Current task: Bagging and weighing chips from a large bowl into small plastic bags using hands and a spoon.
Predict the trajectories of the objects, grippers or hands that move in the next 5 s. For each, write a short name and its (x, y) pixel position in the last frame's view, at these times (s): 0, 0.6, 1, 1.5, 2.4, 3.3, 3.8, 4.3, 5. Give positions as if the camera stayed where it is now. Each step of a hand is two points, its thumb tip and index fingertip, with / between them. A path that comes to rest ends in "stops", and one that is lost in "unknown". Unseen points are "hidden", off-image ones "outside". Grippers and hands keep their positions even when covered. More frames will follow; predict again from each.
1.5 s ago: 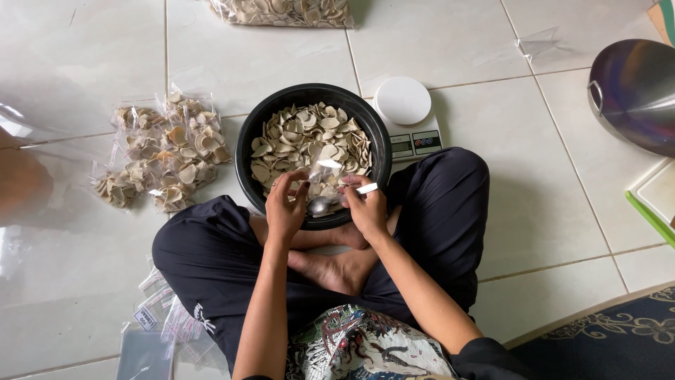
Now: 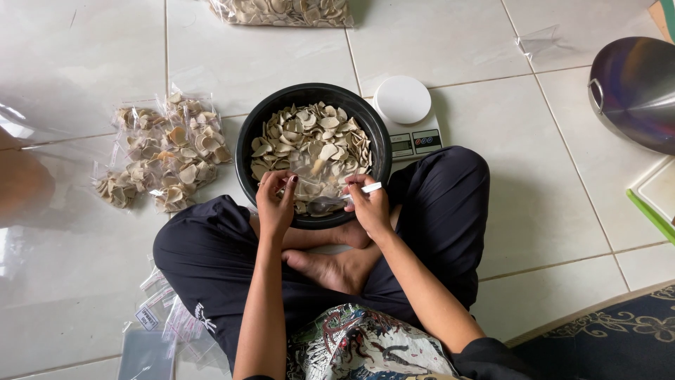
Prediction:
metal spoon: (342, 198) (342, 199) (342, 199) (341, 199) (367, 166) (381, 171) (369, 179) (348, 188) (343, 192)
small clear plastic bag: (319, 182) (323, 184) (322, 184) (318, 184) (300, 159) (300, 166) (304, 165) stops
left hand: (295, 176)/(295, 175) (305, 187)/(303, 173) (303, 185)/(304, 179) (294, 180)/(295, 179) (281, 175)/(281, 176) (283, 176)/(283, 173) (286, 178)/(286, 173) stops
right hand: (350, 185)/(345, 180) (349, 187)/(344, 182) (349, 187)/(343, 182) (349, 186)/(344, 182) (387, 161)/(377, 162) (397, 161)/(388, 166) (389, 168)/(378, 171) (367, 175)/(357, 177) (358, 184)/(349, 187)

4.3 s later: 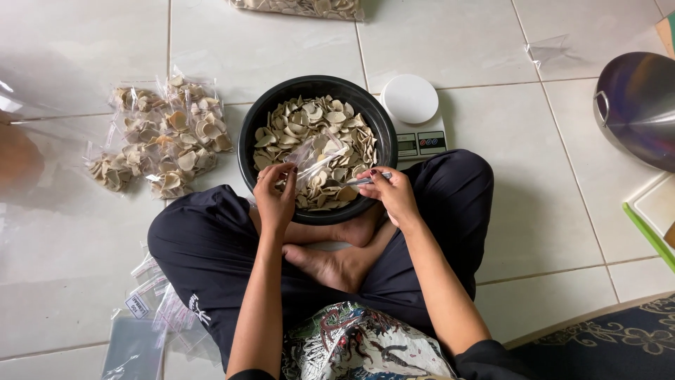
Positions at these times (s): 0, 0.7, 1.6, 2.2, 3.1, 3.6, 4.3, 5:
metal spoon: (353, 183) (346, 186) (356, 179) (381, 153) (354, 175) (349, 182) (348, 186) (356, 185)
right hand: (373, 171)/(363, 172) (363, 180)/(352, 181) (376, 178)/(364, 177) (404, 157)/(400, 153) (361, 174)/(360, 172) (352, 181)/(351, 182) (357, 189)/(355, 189) (371, 187)/(367, 184)

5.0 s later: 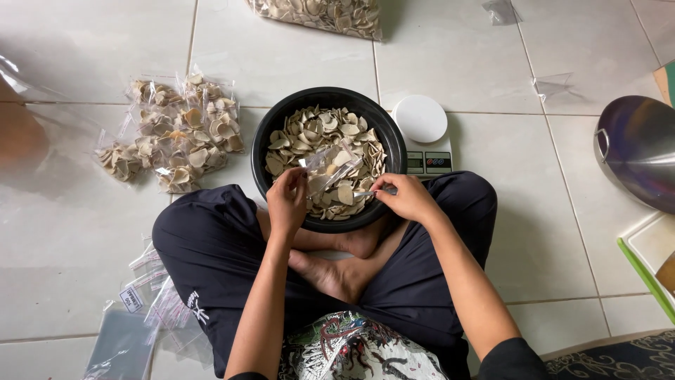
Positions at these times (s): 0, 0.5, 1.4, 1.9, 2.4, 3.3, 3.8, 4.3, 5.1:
metal spoon: (364, 193) (408, 162) (376, 144) (374, 171) (357, 165) (351, 198) (348, 195) (361, 189) (379, 144)
small clear plastic bag: (329, 167) (330, 165) (328, 166) (284, 163) (320, 165) (314, 167) (311, 160) stops
left hand: (301, 178)/(305, 170) (306, 175)/(311, 168) (303, 177)/(307, 168) (274, 168)/(275, 167) (291, 171)/(294, 166) (287, 169)/(291, 163) stops
right hand: (379, 196)/(374, 193) (427, 168)/(423, 163) (398, 152)/(404, 150) (392, 176)/(396, 174) (361, 172)/(363, 171) (350, 202)/(349, 201) (347, 199)/(351, 196) (364, 193)/(365, 189) (397, 149)/(399, 145)

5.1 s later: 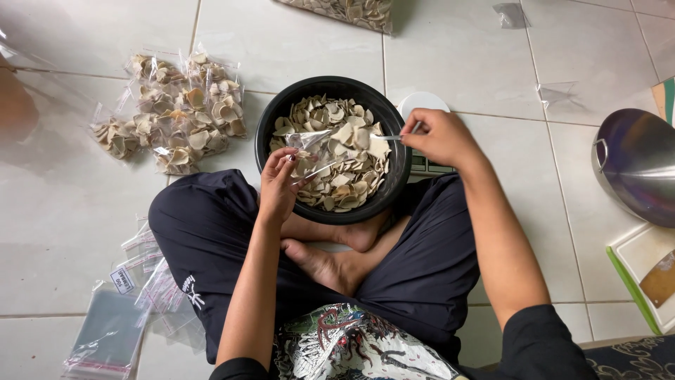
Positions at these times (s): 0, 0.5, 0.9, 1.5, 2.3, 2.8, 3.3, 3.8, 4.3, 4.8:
metal spoon: (385, 137) (351, 130) (331, 161) (368, 172) (355, 179) (343, 187) (344, 187) (369, 176) (397, 147) (333, 144)
left hand: (292, 157)/(293, 151) (289, 162)/(276, 145) (297, 165)/(274, 141) (281, 159)/(272, 145) stops
right hand: (403, 144)/(404, 140) (373, 133)/(378, 131) (359, 163)/(362, 160) (384, 171)/(389, 172) (364, 183)/(367, 184) (345, 195)/(346, 192) (344, 192)/(347, 192) (378, 181)/(379, 178) (415, 152)/(415, 149) (360, 148)/(363, 146)

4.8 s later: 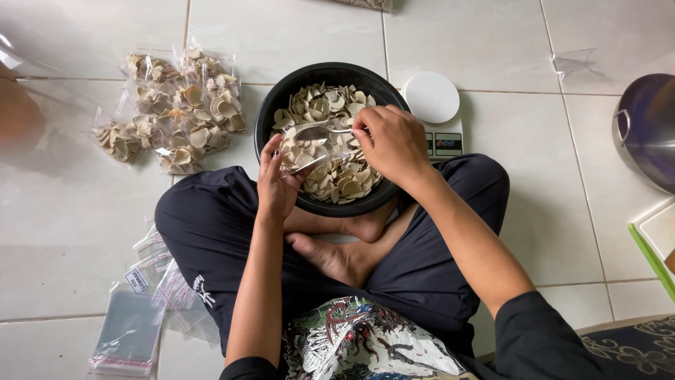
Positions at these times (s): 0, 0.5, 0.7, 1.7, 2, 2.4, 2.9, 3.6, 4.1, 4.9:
metal spoon: (330, 131) (326, 139) (331, 127) (362, 174) (357, 176) (359, 179) (364, 178) (370, 161) (357, 136) (340, 143)
left hand: (276, 151)/(275, 135) (290, 163)/(282, 140) (291, 162)/(280, 139) (287, 156)/(275, 142) (288, 156)/(275, 143) (288, 156)/(275, 143) (290, 157)/(276, 144) (292, 158)/(276, 142) (296, 161)/(278, 141) (283, 157)/(263, 138)
right hand: (359, 134)/(363, 131) (358, 139)/(362, 140) (360, 133)/(365, 134) (377, 170)/(382, 173) (374, 174)/(378, 175) (363, 180)/(366, 180) (363, 181)/(366, 181) (388, 160)/(390, 160) (375, 140)/(376, 137) (355, 148)/(356, 145)

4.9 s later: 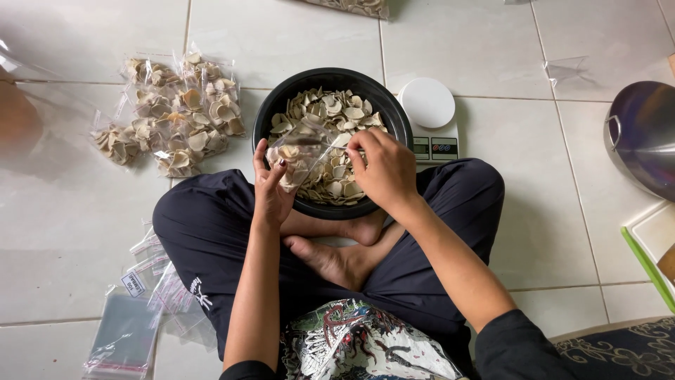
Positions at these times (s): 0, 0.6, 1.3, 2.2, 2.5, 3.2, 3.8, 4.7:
metal spoon: (339, 148) (352, 167) hidden (351, 174) stops
small clear plastic bag: (298, 152) (300, 158) (299, 159) (452, 114) (437, 109) (433, 111) (433, 111) (431, 106)
right hand: (353, 153)/(354, 150) (369, 181)/(364, 173) (322, 163)/(319, 159) (466, 111)/(461, 109) (444, 123)/(443, 111) (464, 154)/(460, 146) (468, 158)/(467, 160) (435, 115)/(441, 108)

